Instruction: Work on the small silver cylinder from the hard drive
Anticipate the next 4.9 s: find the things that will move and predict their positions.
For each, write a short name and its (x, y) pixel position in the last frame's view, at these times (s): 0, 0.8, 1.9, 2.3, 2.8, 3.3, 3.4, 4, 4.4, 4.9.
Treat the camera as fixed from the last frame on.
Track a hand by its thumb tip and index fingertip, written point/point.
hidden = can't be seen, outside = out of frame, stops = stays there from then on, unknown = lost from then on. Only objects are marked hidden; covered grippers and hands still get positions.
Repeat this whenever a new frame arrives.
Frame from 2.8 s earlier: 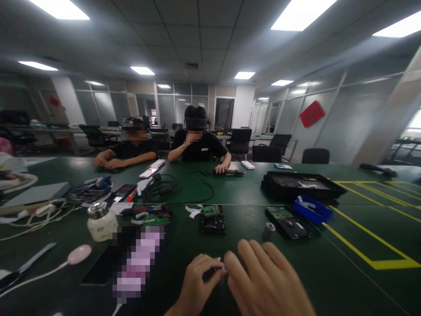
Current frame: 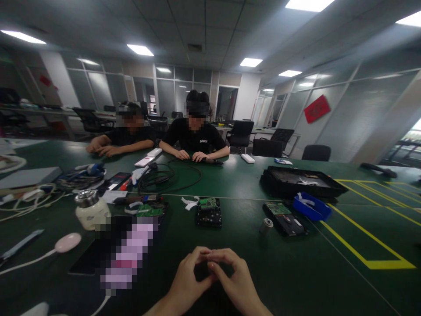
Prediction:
left hand: (215, 274)/(214, 257) (217, 277)/(214, 255) (215, 279)/(219, 259) (213, 277)/(215, 249) (214, 270)/(216, 261) (198, 246)/(198, 243) (196, 246)/(197, 243) (214, 267)/(217, 264) (213, 268)/(220, 260) (214, 280)/(216, 266)
right hand: (211, 262)/(207, 258) (214, 263)/(213, 265) (218, 263)/(219, 267) (218, 265)/(221, 256) (212, 284)/(209, 261) (212, 284)/(210, 262) (211, 283)/(210, 263) (213, 282)/(209, 262) (219, 286)/(213, 256) (215, 266)/(212, 264)

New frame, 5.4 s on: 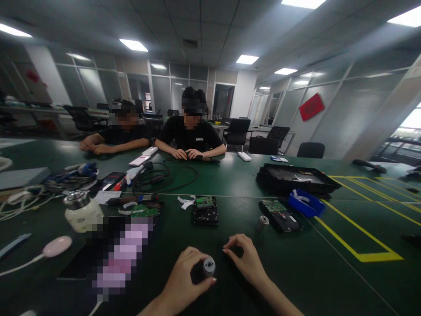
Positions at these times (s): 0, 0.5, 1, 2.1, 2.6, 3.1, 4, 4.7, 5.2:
left hand: (211, 278)/(213, 263) (211, 278)/(213, 263) (211, 276)/(213, 265) (199, 248)/(201, 246) (198, 252)/(203, 250) (209, 273)/(211, 262) (208, 284)/(215, 263) stops
right hand: (226, 246)/(228, 247) (220, 254)/(222, 253) (210, 266)/(211, 267) (209, 286)/(205, 262) (208, 285)/(203, 262) (213, 283)/(210, 252) (224, 253)/(224, 250) (207, 267)/(208, 263) (209, 271)/(208, 259)

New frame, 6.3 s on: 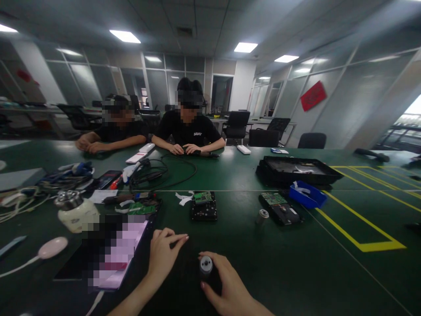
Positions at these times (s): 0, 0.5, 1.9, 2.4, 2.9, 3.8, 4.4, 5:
small silver cylinder: (206, 266) (206, 266) hidden hidden (204, 262) (204, 231) stops
left hand: (190, 236)/(188, 234) (200, 254)/(203, 251) unknown

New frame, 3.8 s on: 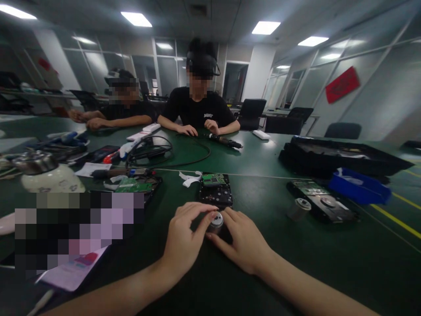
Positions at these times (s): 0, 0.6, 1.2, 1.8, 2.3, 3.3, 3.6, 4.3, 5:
small silver cylinder: (216, 221) (216, 225) (216, 224) (215, 224) (218, 231) (218, 231) (216, 232) (219, 314) outside
left hand: (209, 210)/(214, 207) (214, 215)/(216, 214) (214, 218)/(218, 215) (217, 235)/(216, 216) (218, 243)/(219, 223) (219, 244)/(220, 224) (219, 241)/(219, 224) outside/(216, 273) outside
right hand: (209, 234)/(212, 220) (208, 235)/(212, 225) (210, 237)/(212, 225) (223, 217)/(215, 210) (239, 221)/(239, 221) (221, 221)/(219, 222) (218, 227)/(216, 227) (207, 313)/(217, 292) outside

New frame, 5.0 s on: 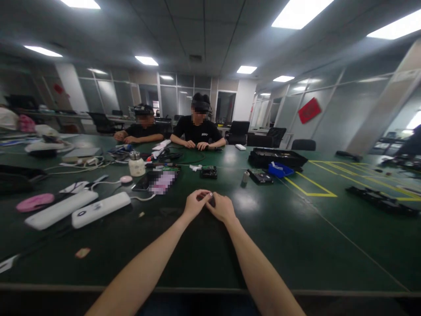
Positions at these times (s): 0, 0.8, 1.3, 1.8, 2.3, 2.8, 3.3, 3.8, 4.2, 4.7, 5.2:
left hand: (209, 196)/(209, 194) (187, 193)/(186, 191) (207, 196)/(207, 194) (209, 198)/(209, 195) (209, 206)/(207, 204) (207, 208)/(207, 205) (208, 209)/(208, 206) (208, 205)/(209, 201) (207, 195)/(207, 192) (202, 193)/(201, 189) (188, 193)/(186, 191)
right hand: (207, 203)/(210, 198) (206, 208)/(209, 204) (205, 209)/(207, 204) (207, 204)/(208, 199) (207, 198)/(210, 196) (222, 199)/(225, 195) (208, 197)/(210, 194) (207, 201)/(208, 197) (208, 201)/(210, 198) (214, 198)/(216, 196) (214, 200)/(216, 197)

